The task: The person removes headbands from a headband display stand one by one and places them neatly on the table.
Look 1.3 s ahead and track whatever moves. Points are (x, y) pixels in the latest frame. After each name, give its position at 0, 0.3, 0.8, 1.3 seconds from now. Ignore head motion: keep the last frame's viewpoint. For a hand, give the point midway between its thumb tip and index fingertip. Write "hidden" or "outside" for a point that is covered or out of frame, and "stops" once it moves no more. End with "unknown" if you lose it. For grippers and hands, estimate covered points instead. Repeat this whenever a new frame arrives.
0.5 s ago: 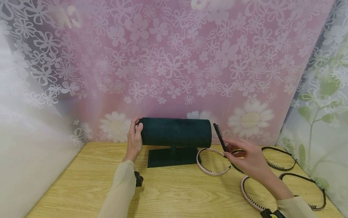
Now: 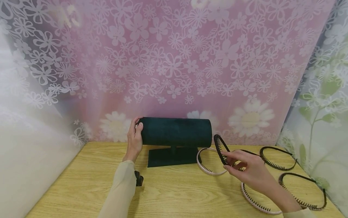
black toothed headband: (222, 150) (223, 157) (217, 170) (212, 183)
right hand: (226, 161) (222, 169) (215, 184) (207, 198)

